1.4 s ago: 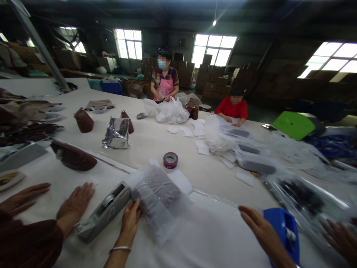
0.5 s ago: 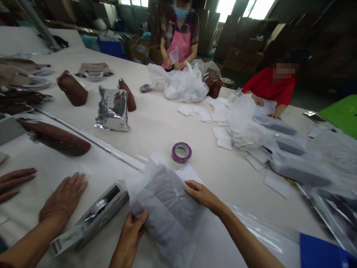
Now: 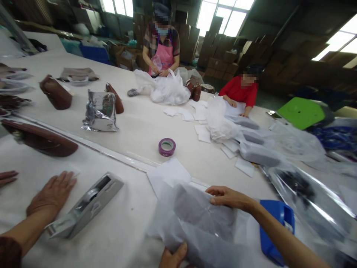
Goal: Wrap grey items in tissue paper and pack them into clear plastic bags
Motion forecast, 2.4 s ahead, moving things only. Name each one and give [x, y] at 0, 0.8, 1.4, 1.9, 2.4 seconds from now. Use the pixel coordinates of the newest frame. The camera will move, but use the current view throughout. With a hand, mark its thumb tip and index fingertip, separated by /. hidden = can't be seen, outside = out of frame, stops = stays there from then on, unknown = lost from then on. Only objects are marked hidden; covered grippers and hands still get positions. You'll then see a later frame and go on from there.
grey item wrapped in white tissue: [198, 223] [195, 252] [200, 260] [198, 247] [198, 249]
left hand: [180, 238]/[180, 231] [162, 248]/[158, 241] [199, 243]/[200, 219] [184, 218]/[179, 199] unknown
right hand: [211, 202]/[203, 197] [201, 223]/[195, 206] [200, 255]/[203, 229] [213, 227]/[216, 208] [231, 234]/[228, 222]

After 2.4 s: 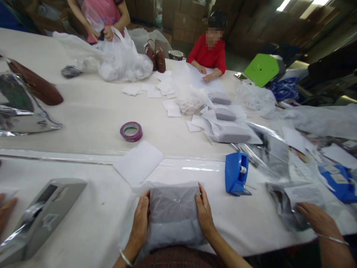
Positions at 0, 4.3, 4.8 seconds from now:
grey item wrapped in white tissue: [173, 214] [180, 192] [180, 192]
right hand: [200, 192]/[199, 184] [221, 165]/[219, 174] unknown

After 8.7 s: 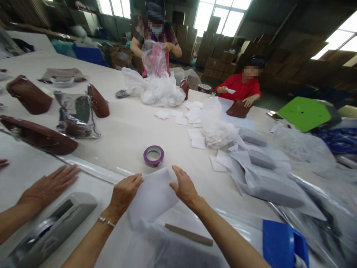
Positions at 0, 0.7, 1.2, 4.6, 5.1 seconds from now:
white paper sheet: [153, 197] [157, 202] [174, 257] hidden outside
left hand: [142, 180]/[142, 181] [134, 185]/[132, 184] [141, 214]/[139, 219] unknown
right hand: [173, 184]/[172, 167] [172, 175]/[173, 179] [200, 207]/[209, 216] [325, 198]/[315, 201] [290, 266]/outside

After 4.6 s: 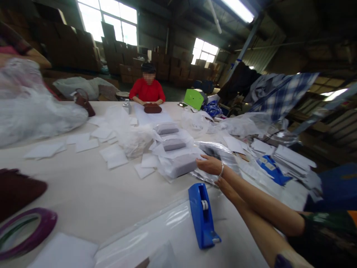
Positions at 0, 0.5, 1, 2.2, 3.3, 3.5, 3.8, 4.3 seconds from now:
clear plastic bag with printed text: hidden [196, 240] hidden outside outside outside outside outside
right hand: [203, 153]/[203, 157] [176, 239]/[190, 248] unknown

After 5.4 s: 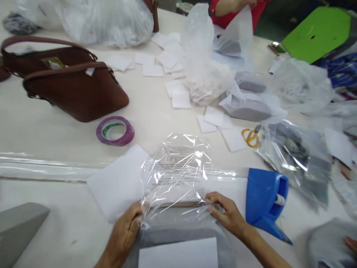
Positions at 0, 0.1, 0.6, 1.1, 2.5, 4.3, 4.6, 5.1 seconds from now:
grey item wrapped in white tissue: [180, 238] [180, 238] [180, 238] [180, 238] [178, 238] [178, 247] [181, 249] outside
white paper sheet: [178, 255] [178, 255] [178, 255] [178, 255] [177, 266] [178, 255] [181, 250] outside
clear plastic bag with printed text: [176, 171] [178, 169] [180, 168] [170, 166] [175, 176] [179, 226] [181, 256] outside
left hand: [141, 216]/[146, 215] [140, 210]/[145, 210] [143, 199]/[147, 200] [135, 201]/[142, 203] unknown
right hand: [209, 206]/[210, 207] [209, 206]/[207, 203] [206, 198]/[205, 198] [200, 187]/[203, 189] [216, 243]/[214, 212] outside outside outside

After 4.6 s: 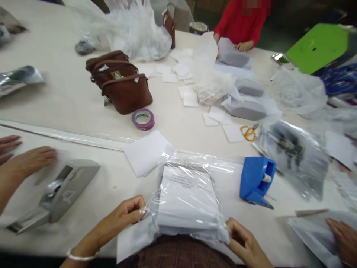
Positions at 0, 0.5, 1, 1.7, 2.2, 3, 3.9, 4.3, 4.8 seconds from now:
grey item wrapped in white tissue: [186, 203] [202, 240] [172, 222] [174, 186] [179, 192] [180, 188] [178, 201] [184, 200] [181, 192]
brown cardboard strip: hidden hidden hidden [163, 142] [163, 153] [162, 150] [163, 163] [157, 179] [165, 167]
white paper sheet: [186, 199] outside hidden hidden hidden hidden hidden hidden hidden
clear plastic bag with printed text: [186, 195] [204, 221] [175, 204] [181, 174] [186, 179] [185, 177] [178, 189] [185, 188] [182, 182]
left hand: [148, 209]/[140, 217] [150, 204]/[144, 207] [156, 165]/[153, 170] [154, 154]/[153, 148] [154, 157]/[155, 149] [157, 169]/[169, 168] [139, 161]/[139, 151] [147, 155]/[148, 147] [145, 149]/[148, 144]
right hand: [224, 233]/[230, 242] [269, 227]/[273, 219] [166, 186]/[163, 182] [168, 145]/[169, 148] [159, 153]/[164, 154] [162, 136]/[170, 143] [164, 159]/[169, 161] [168, 166]/[167, 171] [163, 153]/[166, 150]

